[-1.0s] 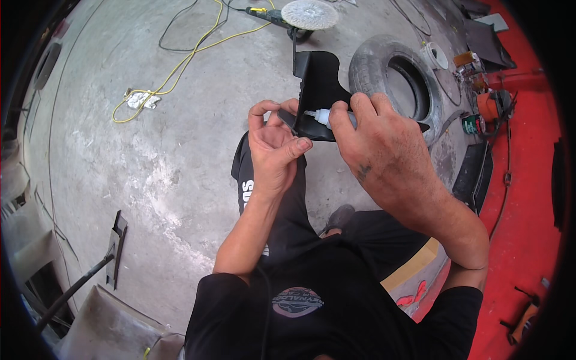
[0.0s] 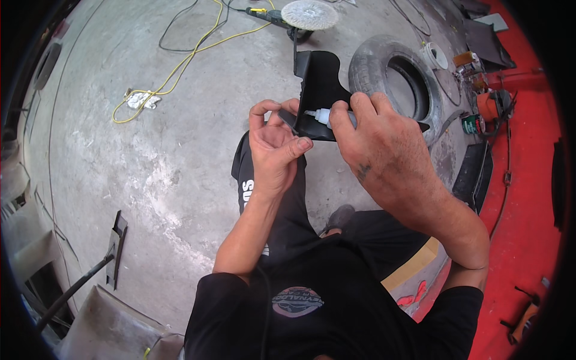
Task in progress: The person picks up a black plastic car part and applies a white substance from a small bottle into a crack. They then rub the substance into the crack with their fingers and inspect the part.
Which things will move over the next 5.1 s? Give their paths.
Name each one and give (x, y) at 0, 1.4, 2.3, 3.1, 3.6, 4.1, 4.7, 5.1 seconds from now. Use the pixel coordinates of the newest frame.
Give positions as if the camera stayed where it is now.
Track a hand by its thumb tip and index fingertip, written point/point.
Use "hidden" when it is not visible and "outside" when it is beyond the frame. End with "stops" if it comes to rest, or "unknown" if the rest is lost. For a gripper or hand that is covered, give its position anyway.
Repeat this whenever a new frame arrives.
black plastic car part: (321, 94) (316, 124) (314, 131) (325, 130) (344, 147) (359, 157) stops
left hand: (312, 143)/(280, 101) (276, 137)/(248, 87) (268, 124)/(269, 90) (273, 127)/(284, 96) (289, 129)/(297, 99) (304, 135)/(306, 102) (299, 139)/(308, 108) (303, 137)/(303, 101)
right hand: (358, 138)/(358, 127) (342, 162)/(344, 152) (328, 167)/(329, 161) (335, 171)/(336, 158) (405, 81)/(406, 59) (325, 105)/(334, 105) (311, 112)/(319, 108) (306, 105)/(318, 102)

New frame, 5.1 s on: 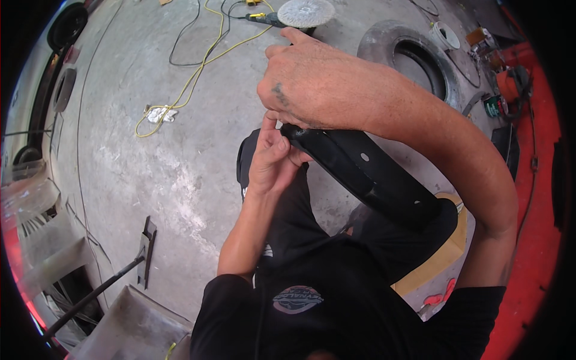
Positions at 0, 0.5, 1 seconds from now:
left hand: (284, 141)/(288, 104) (279, 141)/(281, 110) (281, 138)/(281, 115)

